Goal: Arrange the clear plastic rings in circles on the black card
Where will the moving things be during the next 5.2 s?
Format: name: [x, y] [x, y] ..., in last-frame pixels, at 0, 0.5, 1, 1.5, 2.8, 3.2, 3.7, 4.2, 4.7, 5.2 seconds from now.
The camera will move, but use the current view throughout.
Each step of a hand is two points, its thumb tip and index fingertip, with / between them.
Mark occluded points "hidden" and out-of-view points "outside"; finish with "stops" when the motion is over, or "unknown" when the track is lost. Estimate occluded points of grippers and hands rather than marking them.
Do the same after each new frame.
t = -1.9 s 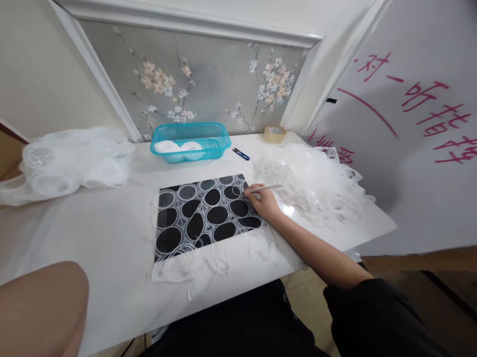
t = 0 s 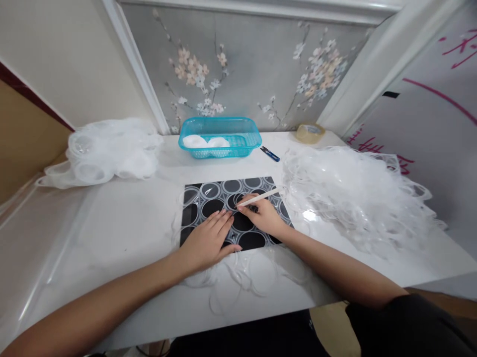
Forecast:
white stick-shaped craft tool: [259, 197] [260, 198] [276, 167] [318, 169] [324, 181] [320, 187] [273, 193] [271, 194] [271, 194] [340, 175]
small bunch of clear plastic rings: hidden hidden hidden [294, 179] [298, 192] [290, 201] hidden hidden hidden hidden
left hand: [240, 249]/[233, 218] [240, 248]/[234, 218] [240, 252]/[233, 220] [240, 218]/[238, 208] [281, 205]/[278, 196] [289, 218]/[283, 216] [276, 240]/[264, 205] [274, 241]/[257, 211] [275, 242]/[258, 209] [271, 239]/[255, 209]
right hand: [239, 206]/[237, 209] [238, 207]/[235, 209] [265, 167]/[258, 168] [300, 170]/[299, 171] [310, 183]/[298, 186] [300, 192]/[291, 196] [262, 197]/[257, 198] [261, 199]/[255, 198] [261, 199]/[255, 199] [311, 167]/[301, 166]

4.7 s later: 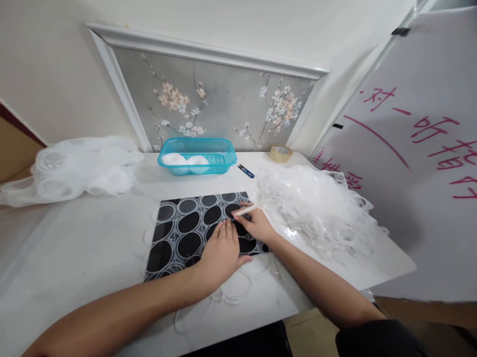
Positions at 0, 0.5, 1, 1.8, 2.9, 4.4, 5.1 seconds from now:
white stick-shaped craft tool: [245, 210] [301, 192] [295, 187] [262, 191] [276, 198] hidden [206, 186]
small bunch of clear plastic rings: hidden hidden [284, 197] [238, 218] hidden hidden [217, 219]
left hand: [249, 258]/[233, 225] [245, 255]/[231, 226] [249, 242]/[236, 229] [219, 221]/[220, 235] [253, 245]/[248, 218] [244, 234]/[244, 225] [195, 187]/[207, 183]
right hand: [235, 215]/[231, 216] [276, 185]/[269, 184] [285, 185]/[283, 187] [250, 180]/[249, 183] [254, 202]/[249, 201] unknown

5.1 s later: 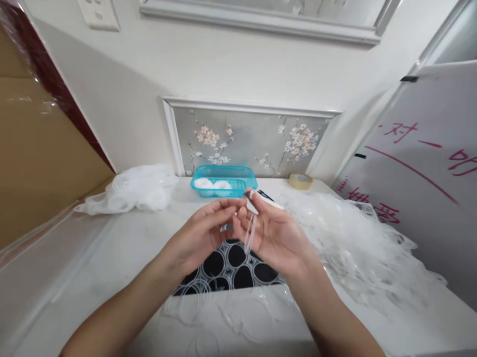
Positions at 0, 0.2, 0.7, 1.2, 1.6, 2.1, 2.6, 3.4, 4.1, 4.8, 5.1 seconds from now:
white stick-shaped craft tool: [253, 205] [263, 186] [269, 181] [267, 198] [262, 203] [278, 189] [210, 247] stops
small bunch of clear plastic rings: [250, 232] [258, 218] [265, 213] [257, 233] [245, 237] [228, 193] [210, 220] [227, 247] [247, 217] [220, 184] [221, 188]
left hand: [234, 206]/[240, 203] [235, 208]/[233, 205] [222, 344]/outside [239, 212]/[234, 219] [233, 219]/[231, 222] [214, 188]/[220, 184] [210, 208]/[222, 210] [220, 299]/[207, 190] [218, 218]/[204, 165] [167, 197]/[169, 166] [135, 189]/[141, 166]
right hand: [251, 193]/[249, 192] [263, 185]/[263, 183] [272, 180]/[267, 183] [265, 212]/[254, 216] [263, 221]/[250, 221] [242, 206]/[238, 206] [223, 221]/[217, 229] [251, 274]/[217, 211] [264, 187]/[225, 195] [219, 172]/[220, 182] [211, 180]/[214, 182]

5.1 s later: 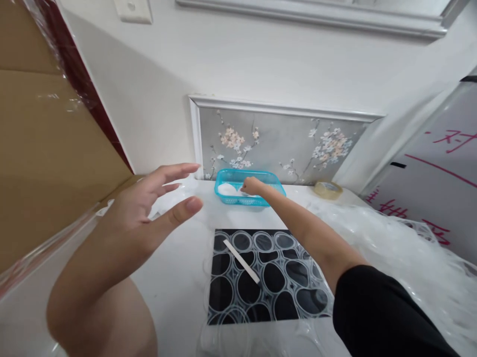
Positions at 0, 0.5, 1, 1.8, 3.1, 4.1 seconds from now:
white stick-shaped craft tool: [241, 261] [241, 261] [244, 264] [232, 225] [250, 238] [271, 239]
left hand: [195, 204]/[193, 173] [225, 243]/[231, 207] [214, 248]/[213, 245] [240, 296]/[236, 266] [242, 295]/[237, 267] [246, 299]/[240, 266]
right hand: [237, 184]/[239, 187] [244, 239]/[248, 237] [246, 272]/[238, 243] [223, 235]/[223, 235] [229, 243]/[224, 246] [247, 244]/[245, 245]

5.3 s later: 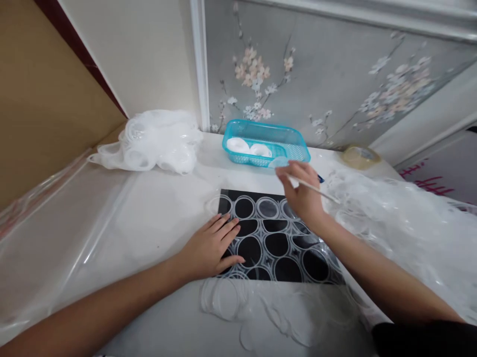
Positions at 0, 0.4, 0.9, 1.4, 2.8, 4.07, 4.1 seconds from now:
white stick-shaped craft tool: [312, 187] [299, 214] [297, 226] [331, 214] [351, 213] [366, 214] [360, 215]
left hand: [244, 261]/[241, 228] [274, 263]/[267, 226] [276, 259]/[266, 230] [286, 254]/[280, 228] [317, 249]/[311, 217] [328, 257]/[314, 224] [327, 255]/[314, 222]
right hand: [281, 176]/[273, 176] [274, 214]/[271, 214] [273, 220]/[266, 219] [305, 206]/[299, 209] [326, 210]/[318, 212] [342, 206]/[333, 205] [335, 209]/[326, 208]

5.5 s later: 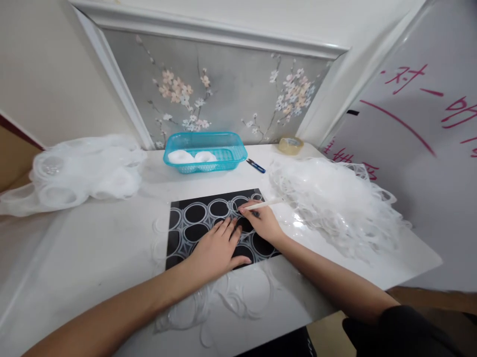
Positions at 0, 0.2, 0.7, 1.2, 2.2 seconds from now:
white stick-shaped craft tool: [262, 204] [264, 204] [249, 212] [246, 209] [239, 203]
left hand: [251, 260]/[240, 227] [250, 262]/[240, 228] [253, 270]/[240, 227] [239, 260]/[224, 224] [232, 266]/[221, 230]

